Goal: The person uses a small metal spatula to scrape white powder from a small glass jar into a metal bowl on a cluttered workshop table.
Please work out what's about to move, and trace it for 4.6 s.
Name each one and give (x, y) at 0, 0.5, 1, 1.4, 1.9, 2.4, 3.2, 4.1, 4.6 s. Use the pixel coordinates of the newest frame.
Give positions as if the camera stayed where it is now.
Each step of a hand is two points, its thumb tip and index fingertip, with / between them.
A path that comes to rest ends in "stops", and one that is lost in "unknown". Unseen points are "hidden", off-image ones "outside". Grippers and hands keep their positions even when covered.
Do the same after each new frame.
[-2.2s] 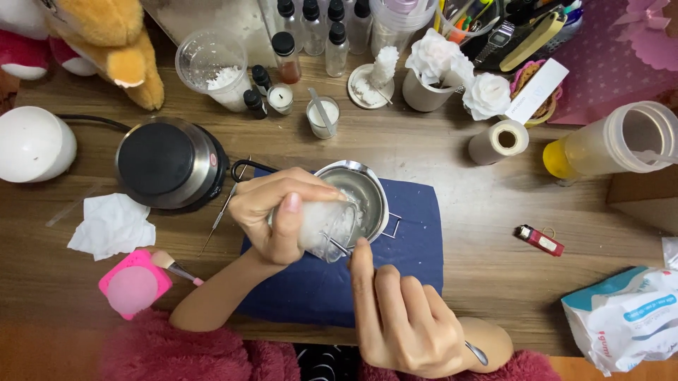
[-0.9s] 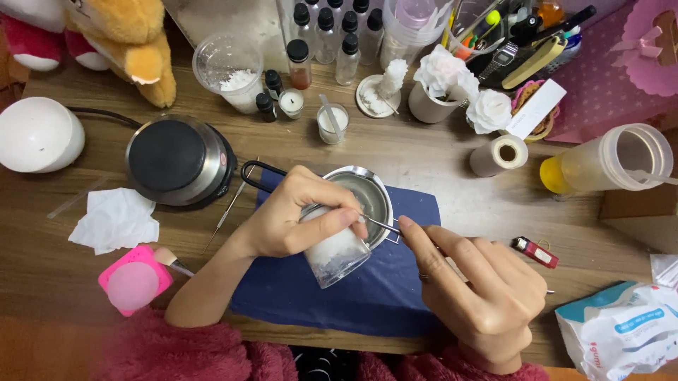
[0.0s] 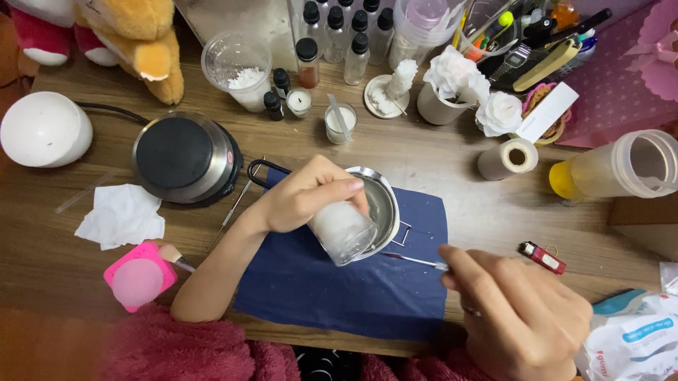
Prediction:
small glass jar of white powder: (342, 231) (335, 238) (330, 238) (327, 234) (334, 225) (344, 244) (347, 245) (306, 228) (304, 219)
small metal spatula: (436, 265) (391, 256) (382, 254) (384, 250) (400, 292) (384, 286) (383, 292) (418, 254) (429, 244)
left hand: (362, 184)/(364, 221) (341, 188)/(362, 219) (322, 180)/(357, 214) (320, 174)/(354, 211) (300, 190)/(344, 196) (318, 233)/(356, 221) (323, 234)/(360, 221) (264, 184)/(310, 196) (270, 183)/(301, 183)
right hand: (453, 260)/(444, 252) (402, 255)/(407, 246) (396, 253)/(394, 242) (395, 251)/(394, 242) (379, 268)/(382, 252) (362, 257)/(362, 244) (363, 257)/(366, 242) (395, 226)/(394, 229) (434, 245)/(435, 244)

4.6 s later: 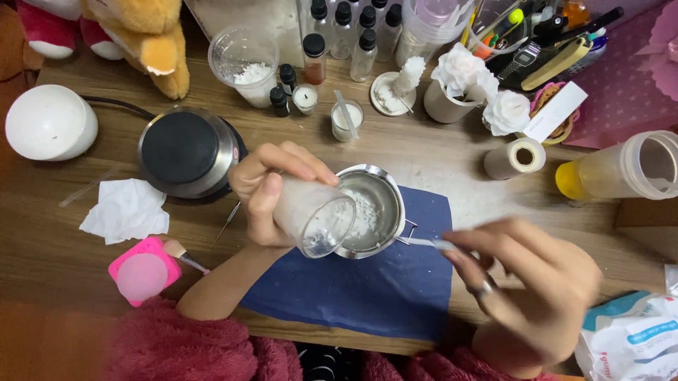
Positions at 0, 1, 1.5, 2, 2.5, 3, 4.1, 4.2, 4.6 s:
small glass jar of white powder: (314, 217) (339, 235) (340, 226) (321, 210) (316, 190) (319, 190) (380, 252) (376, 249) (348, 230)
small metal spatula: (439, 244) (388, 267) (380, 255) (373, 228) (367, 206) (374, 210) (442, 232) (456, 223) (479, 241)
left hand: (280, 181)/(311, 181) (303, 196)/(342, 213) (296, 184)/(341, 203) (279, 162)/(318, 186) (274, 146)/(303, 166) (288, 142)/(308, 165) (390, 212)/(395, 226) (385, 206)/(389, 221) (372, 198)/(383, 181)
right hand: (443, 246)/(444, 244) (399, 271)/(410, 257) (386, 259)/(402, 253) (384, 240)/(384, 226) (391, 222)/(379, 213) (394, 221)/(383, 219) (437, 230)/(453, 236) (455, 217)/(468, 230) (473, 229)/(490, 242)

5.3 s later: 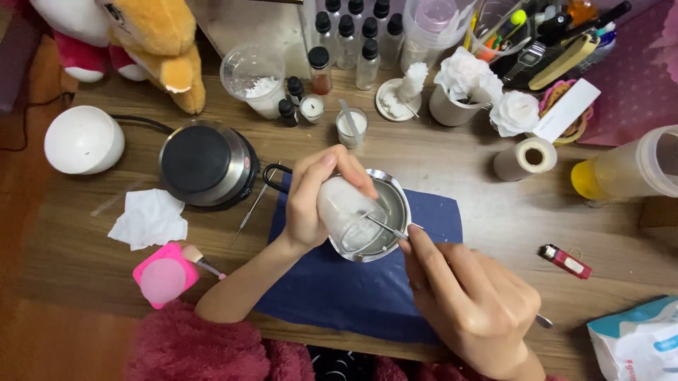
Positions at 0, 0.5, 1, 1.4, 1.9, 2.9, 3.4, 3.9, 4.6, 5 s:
small glass jar of white powder: (349, 215) (356, 222) (354, 226) (360, 234) (357, 233) (354, 232) (361, 241) (358, 239) (344, 219) (344, 220)
small metal spatula: (399, 234) (400, 242) (413, 261) (407, 263) (407, 270) (395, 275) (390, 274) (390, 260) (392, 248) (382, 251)
left hand: (333, 156)/(358, 188) (341, 163)/(363, 194) (337, 177)/(364, 201) (360, 175)/(368, 209) (350, 172)/(365, 205) (321, 181)/(353, 205) (325, 197)/(357, 216) (348, 185)/(364, 215) (324, 163)/(345, 189) (322, 161)/(347, 192)
right hand: (410, 239)/(413, 230) (403, 243)/(416, 238) (424, 269)/(427, 252) (416, 268)/(423, 257) (415, 273)/(425, 264) (399, 285)/(418, 276) (389, 283)/(411, 278) (392, 270)/(409, 257) (429, 270)/(402, 238) (416, 268)/(392, 239)

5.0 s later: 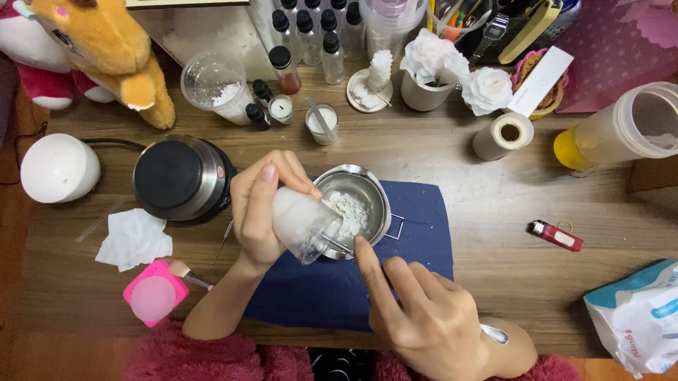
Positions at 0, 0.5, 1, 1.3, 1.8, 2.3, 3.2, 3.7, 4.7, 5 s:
small glass jar of white powder: (304, 224) (319, 230) (317, 216) (311, 213) (304, 199) (326, 265) (328, 251) (320, 216) (326, 240) (337, 221)
small metal spatula: (349, 251) (348, 254) (344, 236) (342, 231) (367, 227) (391, 236) (402, 222) (386, 264) (363, 248) (363, 227)
left hand: (271, 167)/(306, 195) (283, 175)/(318, 202) (275, 167)/(311, 191) (261, 165)/(303, 186) (267, 151)/(296, 176) (354, 224)/(342, 238) (357, 206)/(378, 176) (309, 162)/(339, 173) (321, 181)/(351, 216) (349, 182)/(345, 208)
right hand: (384, 265)/(358, 237) (378, 283)/(362, 247) (376, 252)/(357, 231) (383, 255)/(353, 219) (417, 257)/(380, 215) (428, 245)/(401, 225) (443, 228)/(412, 208) (433, 279)/(395, 248) (384, 255)/(373, 232) (390, 255)/(372, 219)

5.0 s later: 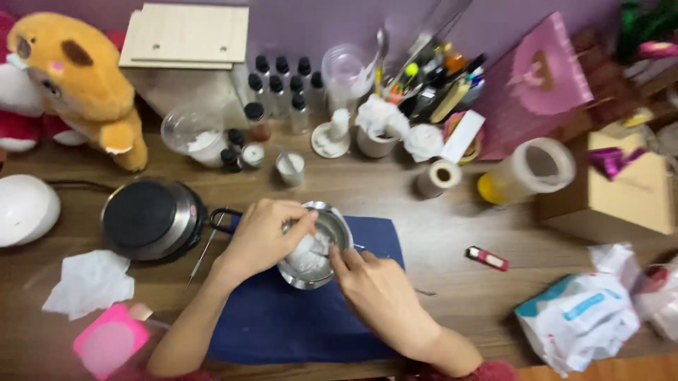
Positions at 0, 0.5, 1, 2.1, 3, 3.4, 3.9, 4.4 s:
small glass jar of white powder: (304, 250) (292, 253) (291, 256) (283, 281) (265, 302) (263, 301) (261, 308) (262, 316)
small metal spatula: (326, 256) (362, 244) (360, 249) (355, 254) (366, 294) stops
left hand: (314, 215)/(311, 238) (314, 219)/(295, 238) (303, 220)/(297, 234) (308, 242)/(298, 248) (246, 288)/(264, 291) (278, 311)/(248, 274) (280, 312)/(247, 284) (239, 313)/(240, 306)
right hand: (351, 280)/(334, 248) (398, 265)/(382, 261) (396, 266)/(381, 265) (389, 267)/(377, 270) (348, 294)/(342, 276) (337, 302)/(336, 280) stops

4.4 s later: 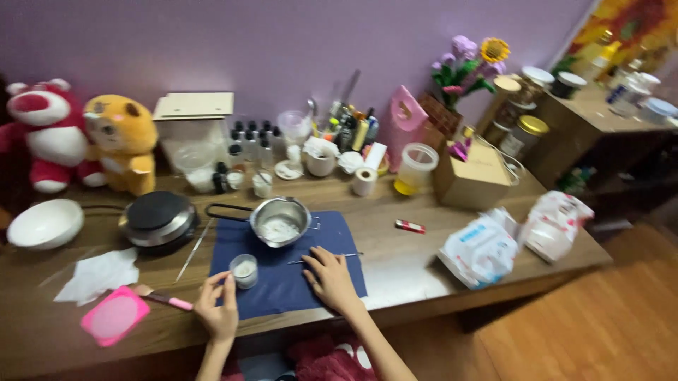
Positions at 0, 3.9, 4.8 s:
small glass jar of white powder: (244, 271) (244, 271) (239, 220)
small metal spatula: (325, 258) (325, 258) (305, 255)
left hand: (228, 278)/(228, 275) (384, 294)/(383, 251) (264, 231)/(244, 204)
right hand: (305, 271)/(304, 258) (394, 295)/(387, 306) (318, 251)/(323, 254)

